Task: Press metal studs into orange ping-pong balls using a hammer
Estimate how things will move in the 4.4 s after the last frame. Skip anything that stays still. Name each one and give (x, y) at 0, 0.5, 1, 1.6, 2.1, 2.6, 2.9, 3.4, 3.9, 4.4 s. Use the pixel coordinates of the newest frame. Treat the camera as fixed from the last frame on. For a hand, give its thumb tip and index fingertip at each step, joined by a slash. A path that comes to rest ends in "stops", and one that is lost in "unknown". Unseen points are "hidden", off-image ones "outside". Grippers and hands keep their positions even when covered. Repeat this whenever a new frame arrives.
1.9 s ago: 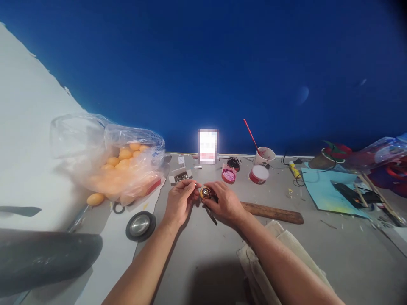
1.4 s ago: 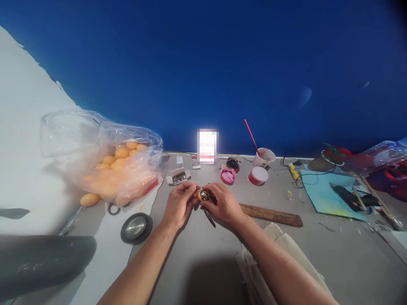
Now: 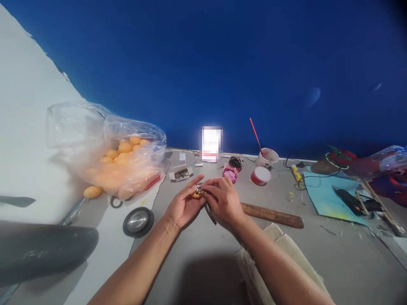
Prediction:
left hand: (198, 187)/(203, 177) (199, 188)/(202, 180) (203, 190)/(204, 181) (200, 186)/(203, 181) (202, 188)/(203, 180) (204, 190)/(202, 180) stops
right hand: (206, 191)/(201, 188) (208, 192)/(205, 193) (214, 189)/(214, 189) (209, 191)/(209, 188) stops

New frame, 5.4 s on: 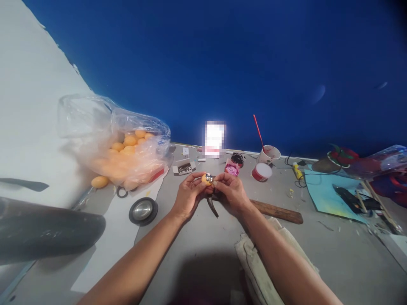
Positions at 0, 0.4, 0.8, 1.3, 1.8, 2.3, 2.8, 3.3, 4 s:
orange ping-pong ball with metal studs: (207, 180) (207, 179) (204, 181) (207, 180) (207, 181) (208, 183) (208, 183) (208, 182) (196, 176)
left hand: (209, 182)/(205, 175) (209, 183)/(207, 175) (208, 182)/(206, 177) (206, 181)/(206, 173) (209, 185)/(209, 177) (210, 188)/(205, 178) (209, 187)/(204, 178) (208, 184)/(209, 174) (197, 176)/(196, 167)
right hand: (212, 182)/(214, 184) (209, 185)/(213, 180) (208, 188)/(210, 184) (208, 187)/(210, 180) (209, 185)/(205, 179) (212, 189)/(205, 178) (211, 188)/(205, 178) (212, 184)/(206, 175) (219, 191)/(214, 187)

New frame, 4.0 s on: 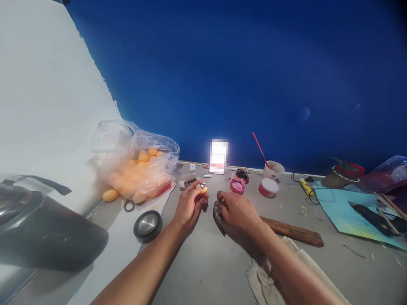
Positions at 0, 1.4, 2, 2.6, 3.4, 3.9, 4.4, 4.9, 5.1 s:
orange ping-pong ball with metal studs: (202, 189) (208, 192) (208, 192) (209, 194) (203, 188) (207, 195) (216, 197) stops
claw hammer with wooden handle: (263, 223) (259, 210) (263, 210) (264, 214) (262, 219) (265, 226) stops
left hand: (204, 188)/(202, 180) (213, 198)/(211, 184) (214, 200)/(212, 184) (216, 203)/(214, 189) (202, 185)/(203, 180) (205, 186)/(209, 186) (211, 191)/(216, 192) (216, 197)/(215, 192) (216, 196)/(214, 190)
right hand: (226, 206)/(221, 202) (225, 196)/(224, 196) (230, 192)/(227, 184) (227, 194)/(224, 186) (227, 210)/(226, 206) (227, 207)/(222, 200) (217, 202)/(211, 192) (216, 205)/(209, 191) (215, 204)/(214, 192)

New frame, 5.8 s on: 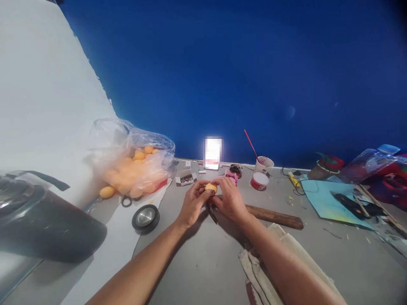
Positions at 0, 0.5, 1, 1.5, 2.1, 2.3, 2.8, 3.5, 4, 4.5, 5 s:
left hand: (212, 189)/(212, 185) (205, 184)/(209, 186) (203, 182)/(202, 191) (205, 184)/(205, 189) (215, 191)/(211, 189) (214, 191)/(211, 189) (213, 189)/(215, 184) (213, 191)/(214, 182) (215, 194)/(214, 179) (217, 193)/(212, 187) (218, 195)/(217, 187)
right hand: (214, 193)/(210, 187) (208, 196)/(206, 185) (206, 197)/(203, 187) (210, 187)/(206, 183) (212, 187)/(210, 186) (211, 186)/(210, 187) (212, 185)/(211, 185) (216, 185)/(215, 186) stops

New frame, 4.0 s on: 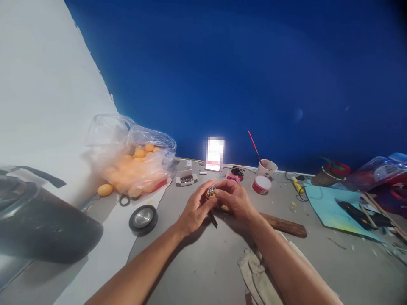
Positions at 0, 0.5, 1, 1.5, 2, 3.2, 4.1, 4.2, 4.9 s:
orange ping-pong ball with metal studs: (211, 192) (213, 192) (213, 195) (201, 185) (200, 184) (207, 191) (208, 194) (209, 194) (200, 184)
claw hammer with wooden handle: (259, 218) (259, 218) (259, 218) (256, 218) (260, 212) (259, 207) (263, 210) stops
left hand: (217, 197)/(216, 181) (219, 196)/(213, 190) (220, 198)/(219, 190) (206, 187)/(202, 178) (204, 187)/(198, 179) (212, 198)/(208, 189) (211, 202)/(214, 189) (210, 202)/(212, 191) (207, 190)/(202, 180)
right hand: (215, 190)/(215, 189) (217, 190)/(217, 189) (217, 189)/(219, 191) (222, 212)/(219, 202) (224, 190)/(223, 188) (224, 189)/(222, 179) (223, 192)/(223, 184) (223, 190)/(222, 182) (226, 198)/(225, 193)

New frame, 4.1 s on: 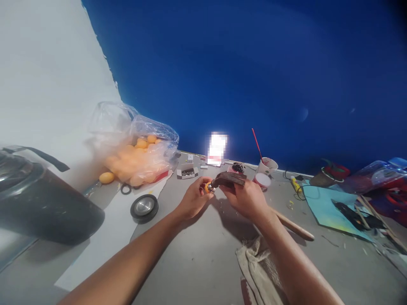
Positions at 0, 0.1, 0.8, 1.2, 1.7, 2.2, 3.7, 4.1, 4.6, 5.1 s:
orange ping-pong ball with metal studs: (209, 187) (209, 188) (201, 178) (197, 183) (201, 187) (211, 185) stops
claw hammer with wooden handle: (262, 205) (261, 204) (262, 204) (257, 213) (257, 215) stops
left hand: (211, 195)/(215, 183) (209, 195)/(212, 185) (207, 183)/(203, 173) (196, 169)/(200, 179) (204, 175)/(206, 184) (216, 186)/(215, 179) (192, 172)/(192, 173) (191, 171)/(189, 172) (189, 171)/(191, 169) (202, 172)/(201, 175)
right hand: (224, 186)/(224, 179) (224, 184)/(222, 176) (225, 193)/(224, 188) (222, 201)/(222, 195) (222, 202)/(223, 198) (213, 194)/(209, 181) (211, 194)/(211, 187) stops

